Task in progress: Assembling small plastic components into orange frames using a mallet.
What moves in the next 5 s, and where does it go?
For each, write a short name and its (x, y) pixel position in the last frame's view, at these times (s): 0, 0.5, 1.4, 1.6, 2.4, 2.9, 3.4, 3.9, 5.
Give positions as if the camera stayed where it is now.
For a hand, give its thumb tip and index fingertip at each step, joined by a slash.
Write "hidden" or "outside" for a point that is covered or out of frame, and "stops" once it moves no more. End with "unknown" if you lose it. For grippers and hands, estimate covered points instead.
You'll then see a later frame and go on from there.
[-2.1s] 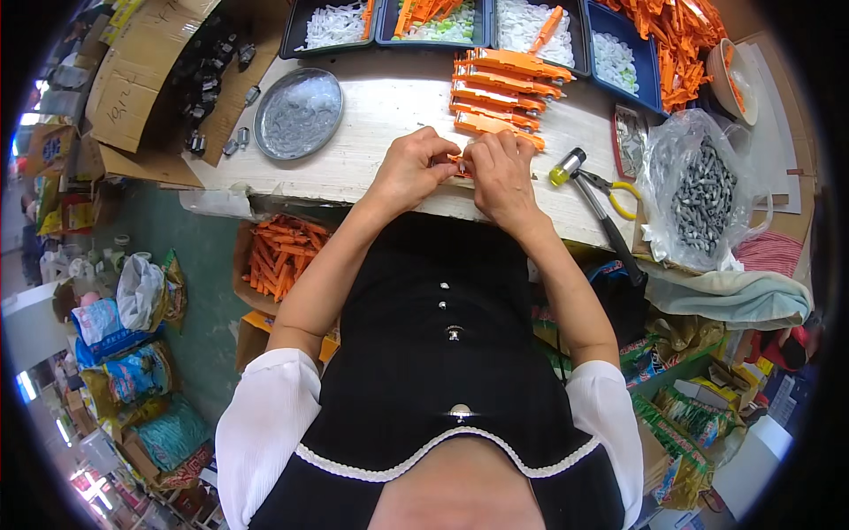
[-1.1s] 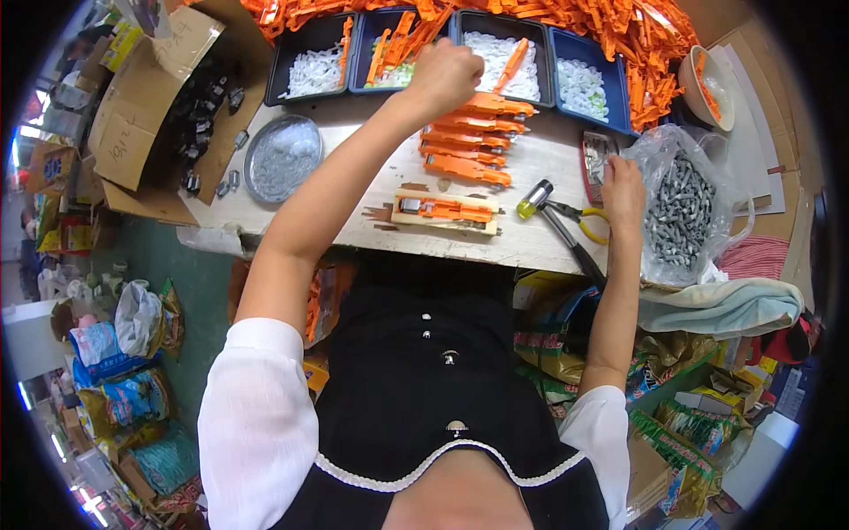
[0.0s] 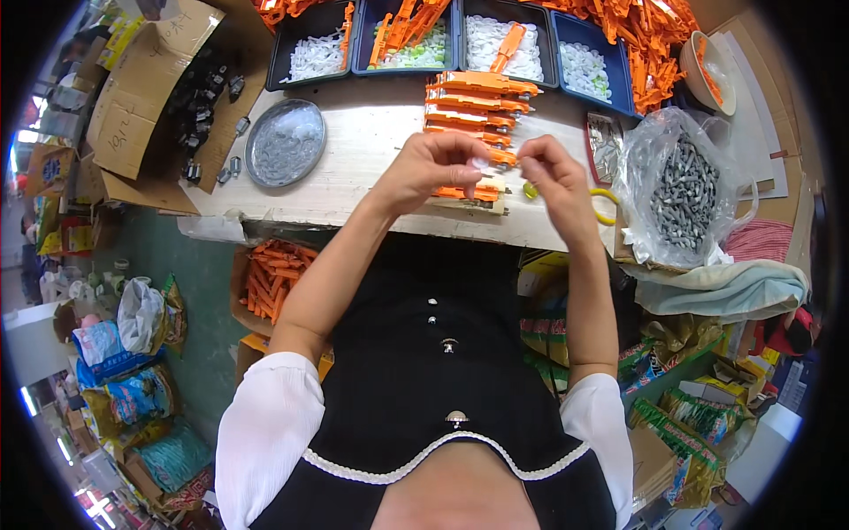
small white plastic piece: (478, 163) (466, 190) (458, 184) hidden hidden hidden hidden hidden hidden
left hand: (480, 171)/(487, 158) (460, 193)/(468, 185) (448, 175)/(452, 173) (433, 172)/(432, 161) (444, 196)/(443, 182) (487, 165)/(486, 151) (573, 86)/(575, 87) (568, 87)/(570, 87) (502, 186)/(502, 176)
right hand: (526, 159)/(524, 159) (478, 175)/(484, 176) (465, 186)/(466, 179) (463, 192)/(464, 187) (470, 188)/(461, 178) (590, 146)/(589, 142) (598, 154)/(598, 152) (604, 161)/(598, 152) (529, 167)/(526, 158)

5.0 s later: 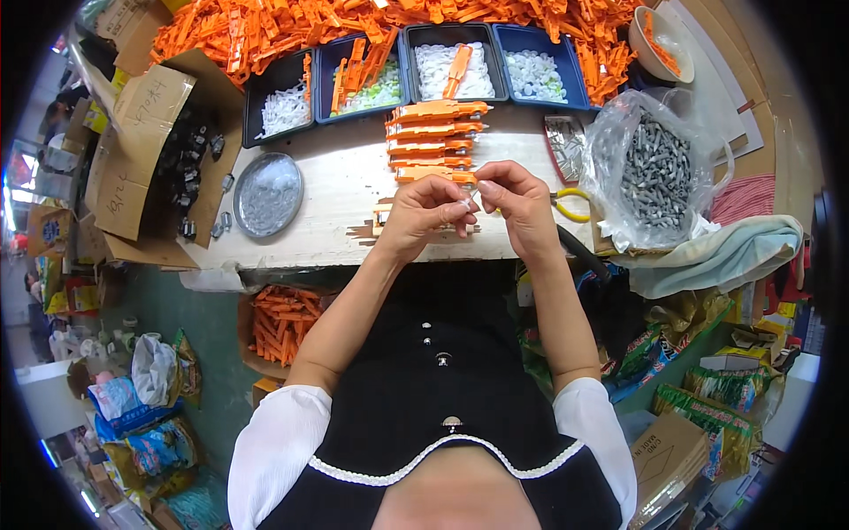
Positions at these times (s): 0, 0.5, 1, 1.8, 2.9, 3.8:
small white plastic piece: (470, 201) (446, 208) (433, 211) (421, 219) hidden hidden
left hand: (463, 207)/(462, 198) (440, 213)/(439, 204) (426, 216)/(423, 208) (415, 221)/(418, 212) (414, 217)/(413, 210) (423, 223)/(418, 216)
right hand: (485, 184)/(481, 176) (456, 188)/(454, 180) (444, 192)/(442, 183) (429, 208)/(423, 199) (438, 216)/(439, 212) (456, 204)/(456, 200)

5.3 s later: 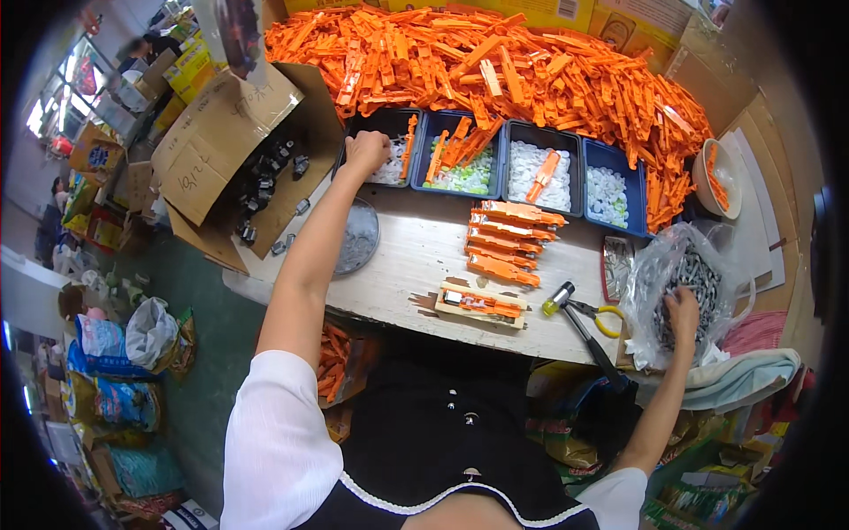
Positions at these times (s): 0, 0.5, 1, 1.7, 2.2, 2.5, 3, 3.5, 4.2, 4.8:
white plastic plunger pin: hidden (385, 134) (357, 191) (340, 218) (337, 222) (414, 247) (476, 279) (481, 282) (474, 308) hidden
small gray cylinder: hidden hidden hidden hidden hidden (545, 310) (516, 307) (505, 298) (486, 317) (512, 314)
left hand: (383, 154)/(386, 150) (377, 131)/(376, 131) (343, 188)/(348, 182) (335, 224)/(336, 217) (334, 225)/(330, 221) (406, 245)/(405, 237) (467, 280)/(468, 269) (470, 283)/(473, 273) (476, 292)/(478, 291) (478, 305)/(477, 294)
right hand: (669, 299)/(676, 294) (662, 316)/(668, 311) (665, 309)/(672, 300) (664, 308)/(671, 300) (659, 299)/(666, 290) (535, 299)/(543, 284) (512, 306)/(525, 294) (505, 302)/(515, 293) (505, 320)/(498, 314) (522, 315)/(525, 305)

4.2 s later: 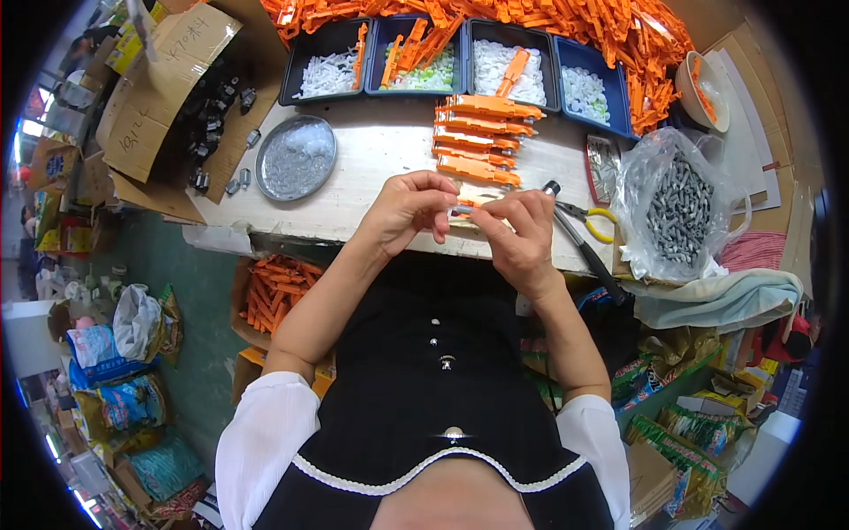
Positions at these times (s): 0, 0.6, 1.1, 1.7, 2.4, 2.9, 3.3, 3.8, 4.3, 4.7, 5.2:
orange plastic cover: (512, 73) (512, 73) (512, 73) (512, 73) (512, 73) (512, 73) (512, 73) (543, 45) (455, 205) (450, 202) (464, 206)
small gray cylinder: (466, 211) (496, 213) (481, 208) (478, 210) (477, 213) (484, 207) (484, 207) (484, 207) hidden hidden hidden
left hand: (452, 193)/(453, 193) (456, 212)/(453, 199) (458, 212)/(454, 199) (458, 213)/(456, 205) (453, 214)/(457, 211) (451, 214)/(459, 210) (451, 218)/(453, 216) (461, 213)/(465, 201) (427, 223)/(424, 186) (423, 214)/(422, 174) (415, 215)/(448, 200)
right hand: (488, 223)/(479, 214) (506, 220)/(508, 208) (493, 215)/(492, 202) (494, 215)/(495, 203) (514, 218)/(496, 209) (506, 217)/(498, 215) (535, 84)/(539, 82) (545, 28)/(545, 24) (474, 219)/(455, 192) (458, 216)/(436, 193) (555, 221)/(563, 201)

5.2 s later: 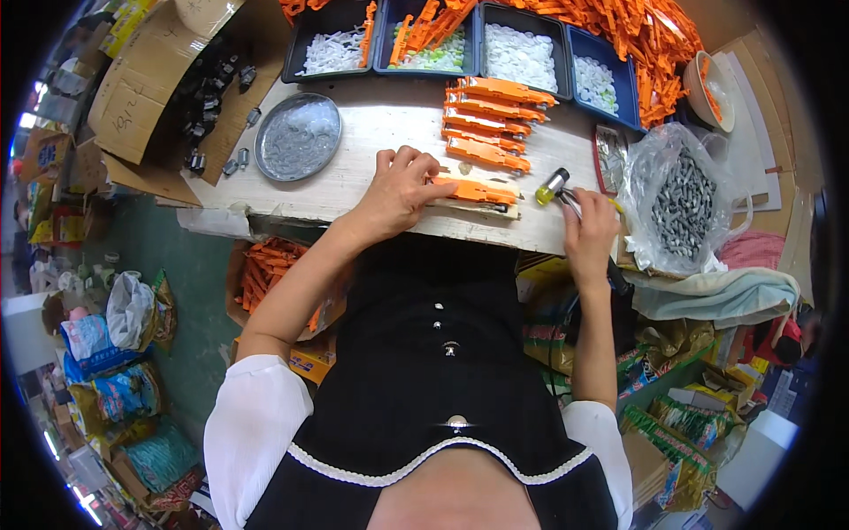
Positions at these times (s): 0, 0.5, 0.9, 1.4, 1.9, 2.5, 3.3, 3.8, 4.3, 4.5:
mallet with yellow head and black handle: (581, 223) (569, 234) (562, 224) (552, 227) (554, 219) (521, 197) (509, 193) (549, 230) (571, 229) (591, 223)
left hand: (422, 198)/(457, 184) (418, 190)/(469, 195) (424, 191)/(462, 198) (428, 192)/(458, 197) (436, 189)/(460, 178) (432, 192)/(448, 173) (467, 241)/(480, 221) (469, 233)/(478, 217) (453, 206)/(468, 195) (448, 190)/(468, 180)
right hand: (562, 209)/(571, 188) (554, 218)/(556, 204) (535, 211)/(540, 208) (521, 211)/(535, 217) (520, 201)/(535, 207) (489, 170)/(502, 176) (485, 173)/(490, 169) (530, 210)/(534, 198) (546, 209)/(552, 199) (568, 202)/(575, 194)

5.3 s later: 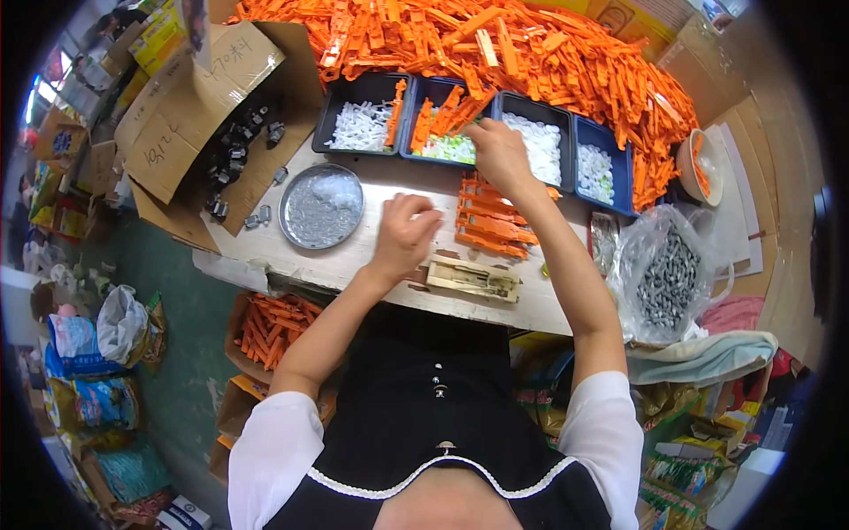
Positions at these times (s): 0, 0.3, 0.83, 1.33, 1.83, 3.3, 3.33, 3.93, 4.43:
orange plastic frame: (422, 125) (422, 125) (427, 134) (432, 119) (480, 199) (473, 273) stops
small gray metal cap: hidden hidden (273, 207) (268, 208) (250, 211) (436, 262) stops
left hand: (437, 225)/(438, 220) (293, 226)/(290, 219) (274, 220)/(262, 202) (273, 219)/(267, 202) (257, 216)/(250, 209) (441, 266)/(438, 261) (440, 265)/(438, 262) (438, 256)/(440, 249) (454, 150)/(445, 136)
right hand: (479, 145)/(471, 136) (432, 142)/(424, 131) (439, 137)/(434, 136) (442, 114)/(432, 110) (500, 201)/(480, 190) (502, 277)/(501, 268) (503, 278)/(503, 269) (584, 246)/(583, 240) (596, 241)/(601, 241)

